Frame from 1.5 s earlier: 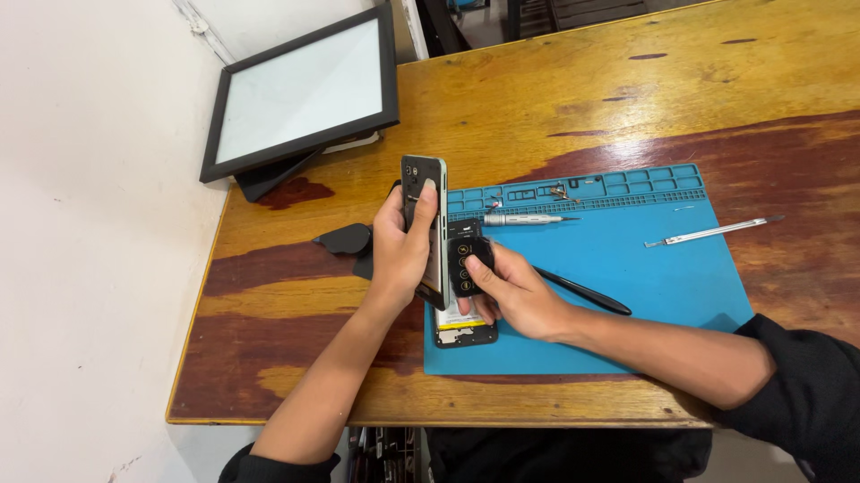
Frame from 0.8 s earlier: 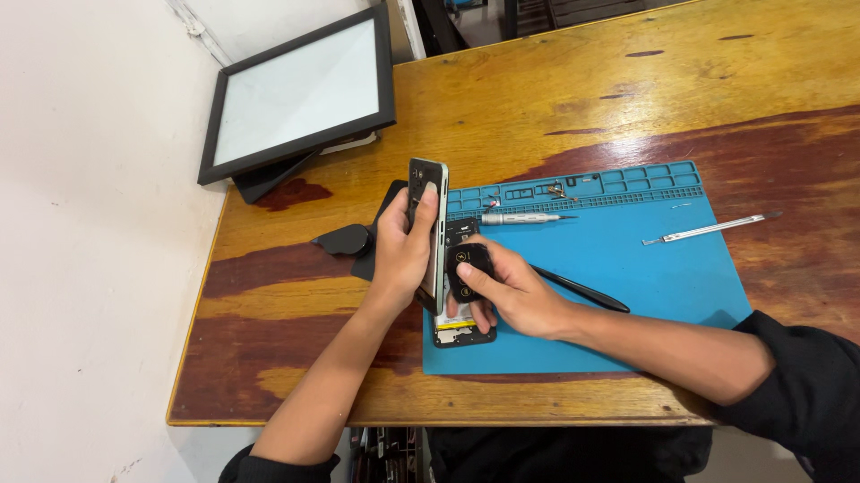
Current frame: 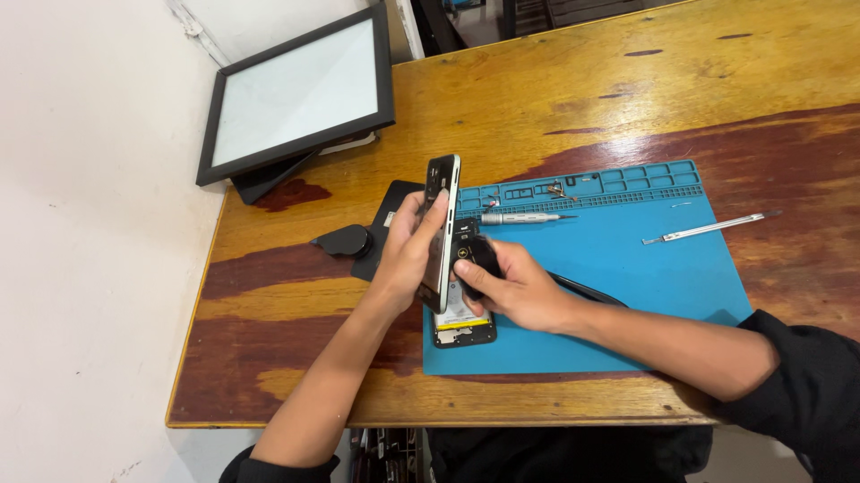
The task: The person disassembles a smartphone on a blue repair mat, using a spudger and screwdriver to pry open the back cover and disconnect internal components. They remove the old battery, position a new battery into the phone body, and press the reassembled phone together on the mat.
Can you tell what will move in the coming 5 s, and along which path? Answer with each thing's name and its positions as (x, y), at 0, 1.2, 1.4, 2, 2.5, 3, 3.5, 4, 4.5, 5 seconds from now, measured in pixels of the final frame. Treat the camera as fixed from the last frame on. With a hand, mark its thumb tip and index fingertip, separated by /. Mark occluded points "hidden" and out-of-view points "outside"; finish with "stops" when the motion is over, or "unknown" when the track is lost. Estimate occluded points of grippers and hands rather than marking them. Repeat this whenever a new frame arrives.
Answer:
smartphone body with yellow-edged battery: (441, 233) (438, 234) (438, 233) (438, 235) (437, 229) (403, 205) (406, 206) (418, 212) (410, 213) (411, 210)
black pry card with gold icons: (473, 263) (480, 312) (481, 310) (481, 316) (479, 311) (471, 279) (473, 277) (470, 294) hidden hidden
phone midframe with black camera cover: (446, 233) (442, 234) (442, 233) (441, 235) (439, 229) (403, 203) (409, 203) (418, 212) (410, 213) (411, 210)
left hand: (439, 197)/(449, 200) (424, 198)/(451, 213) (424, 199)/(452, 218) (421, 198)/(449, 228) (418, 196)/(450, 210) (381, 195)/(403, 194) (392, 190)/(414, 193) (406, 193)/(425, 223) (408, 196)/(422, 215) (409, 193)/(423, 210)
right hand: (460, 267)/(455, 275) (460, 317)/(470, 333) (462, 321)/(473, 333) (463, 326)/(472, 325) (463, 324)/(481, 317) (451, 283)/(446, 270) (450, 281)/(450, 278) (456, 300)/(460, 289) (455, 302)/(464, 289) (462, 304)/(456, 283)

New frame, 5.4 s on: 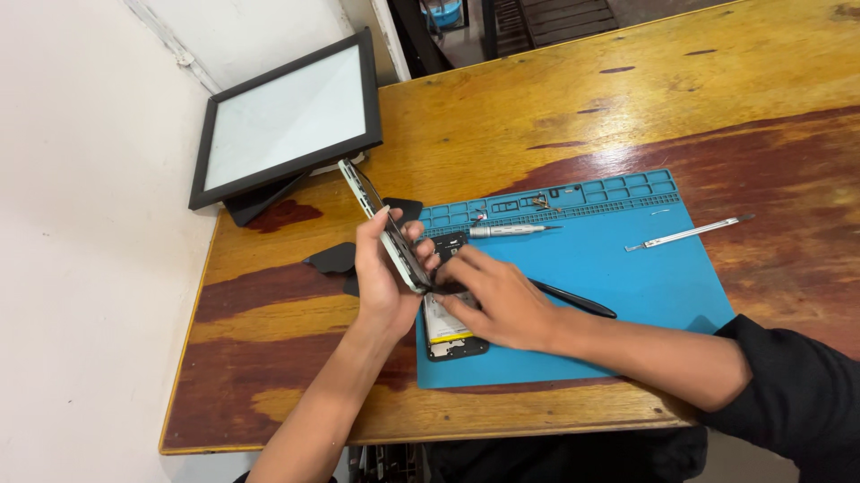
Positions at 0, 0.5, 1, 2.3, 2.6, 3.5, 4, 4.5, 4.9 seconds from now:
smartphone body with yellow-edged battery: (386, 228) (376, 223) (358, 223) (376, 217) (382, 217) (390, 235) (412, 243) stops
black pry card with gold icons: hidden (458, 260) (454, 254) (465, 251) (465, 253) (482, 227) (477, 228) (470, 241) (464, 242)
phone midframe with black camera cover: (382, 228) hidden hidden hidden hidden (390, 229) (412, 236) (413, 236) (414, 227)
left hand: (378, 212)/(400, 214) (358, 220)/(389, 186) (380, 237)/(369, 178) (381, 227)/(401, 172) (381, 221)/(401, 180) (423, 237)/(407, 222) (441, 238)/(430, 229) (447, 242)/(431, 247) (450, 237)/(437, 238)
right hand: (442, 305)/(442, 284) (449, 271)/(459, 217) (452, 254)/(449, 233) (454, 256)/(455, 268) (452, 256)/(458, 269) (472, 232)/(473, 223) (486, 243)/(483, 214) (483, 241)/(485, 226) (480, 237)/(487, 229)

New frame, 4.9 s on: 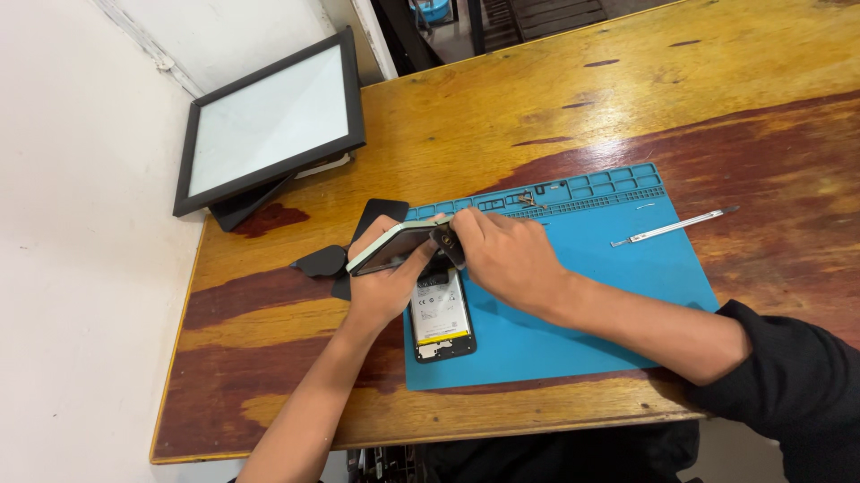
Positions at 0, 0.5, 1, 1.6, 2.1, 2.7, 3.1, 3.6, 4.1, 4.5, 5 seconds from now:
smartphone body with yellow-edged battery: (400, 248) (407, 253) (405, 253) (409, 242) (415, 244) (398, 228) (414, 249) (393, 240) (395, 245) (392, 256) (431, 258)
black pry card with gold icons: (449, 246) (450, 247) (450, 251) (450, 247) (456, 246) (457, 239) (488, 197) (498, 195) (508, 193) (509, 270) (569, 208)
phone midframe with black camera cover: (398, 232) (403, 236) (402, 234) hidden hidden hidden (415, 253) (396, 246) (397, 249) (394, 260) (431, 263)
L-shaped frame edge piece: hidden hidden hidden hidden hidden hidden (510, 183) (503, 195) (498, 252) (494, 305) (494, 305)
black-handled cleaning brush: (473, 267) (473, 267) (473, 267) (473, 267) (473, 267) (473, 267) (473, 267) (473, 267) (473, 267) (474, 300) (586, 218)
left hand: (434, 241)/(421, 242) (441, 244)/(431, 244) (445, 250)/(435, 243) (442, 249)/(438, 238) (449, 253)/(446, 238) (431, 232)/(424, 221) (430, 253)/(423, 236) (414, 237)/(401, 219) (407, 241)/(402, 220) (404, 255)/(396, 232) (450, 269)/(439, 243)
right hand: (465, 239)/(471, 232) (469, 240)/(473, 232) (468, 240)/(475, 234) (473, 239)/(480, 236) (479, 242)/(484, 236) (459, 246)/(465, 220) (472, 188)/(468, 197) (498, 164)/(513, 154) (498, 208)/(492, 202) (497, 302)/(501, 272) (572, 231)/(581, 194)

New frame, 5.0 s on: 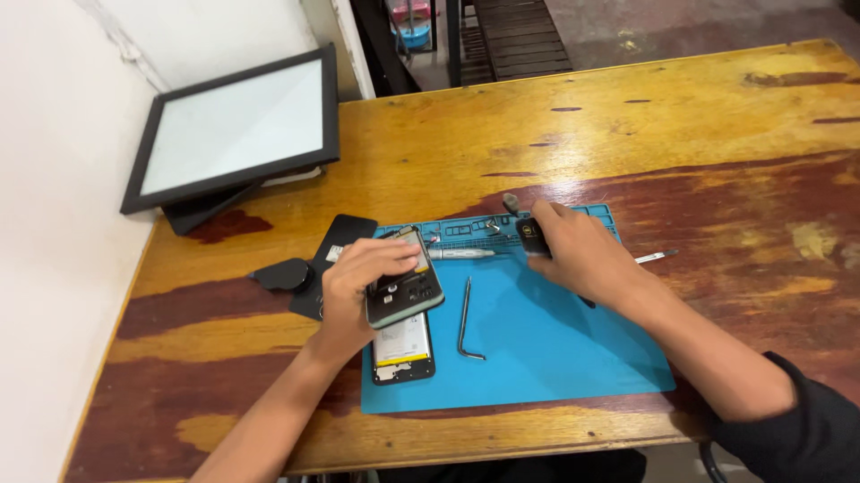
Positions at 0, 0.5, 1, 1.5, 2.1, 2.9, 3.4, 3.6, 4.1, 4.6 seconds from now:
smartphone body with yellow-edged battery: (402, 276) (419, 294) (427, 285) (432, 269) (423, 268) (377, 244) (376, 244) (373, 242) stops
black pry card with gold icons: (532, 237) (527, 256) (512, 275) (519, 255) (518, 260) (515, 265) (475, 361) (471, 395) (502, 280) (463, 408)
phone midframe with black camera cover: (402, 280) (420, 298) (429, 290) (433, 271) (444, 258) (498, 313) (504, 304) (503, 309) (504, 317) (479, 317)
L-shaped frame edge piece: (465, 325) (465, 325) (465, 325) (465, 325) (465, 325) (465, 325) (465, 325) (445, 330) (441, 347) (438, 341)
left hand: (419, 287)/(411, 262) (432, 303)/(433, 287) (420, 283)/(394, 243) (405, 255)/(415, 242) (382, 245)/(413, 243) (319, 225)/(359, 218) stops
right hand: (533, 259)/(543, 226) (492, 270)/(519, 257) (464, 312)/(494, 288) (469, 287)/(498, 265) (482, 300)/(507, 248) (507, 292)/(533, 252) (482, 369)/(476, 340) (475, 398)/(469, 370) (514, 296)/(520, 265) (485, 413)/(458, 382)

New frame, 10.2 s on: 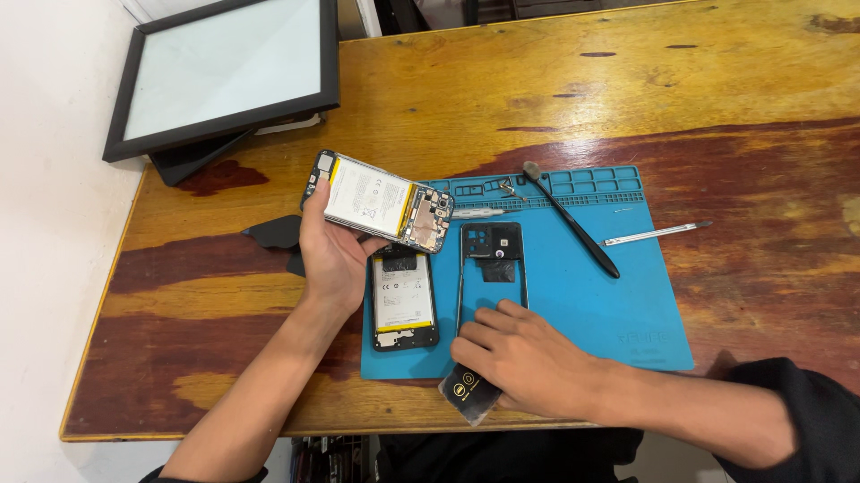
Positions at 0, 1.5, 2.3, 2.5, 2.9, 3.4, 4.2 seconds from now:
smartphone body with yellow-edged battery: (378, 201) (381, 203) (390, 203) (397, 207) (384, 203) (413, 203) (464, 226)
black pry card with gold icons: (469, 392) (493, 359) (511, 261) (549, 224) (571, 240) (601, 229) (601, 229)
left hand: (319, 182)/(363, 174) (322, 184)/(367, 177) (323, 183)/(372, 174) (325, 183)/(373, 173) (291, 176)/(366, 162) (322, 186)/(351, 193) (447, 272)/(448, 200)
right hand: (491, 388)/(473, 358) (505, 373)/(493, 344) (501, 288)/(508, 241) (541, 248)/(557, 207) (559, 211)/(561, 208) (551, 183)/(544, 186) (509, 217)/(503, 221)

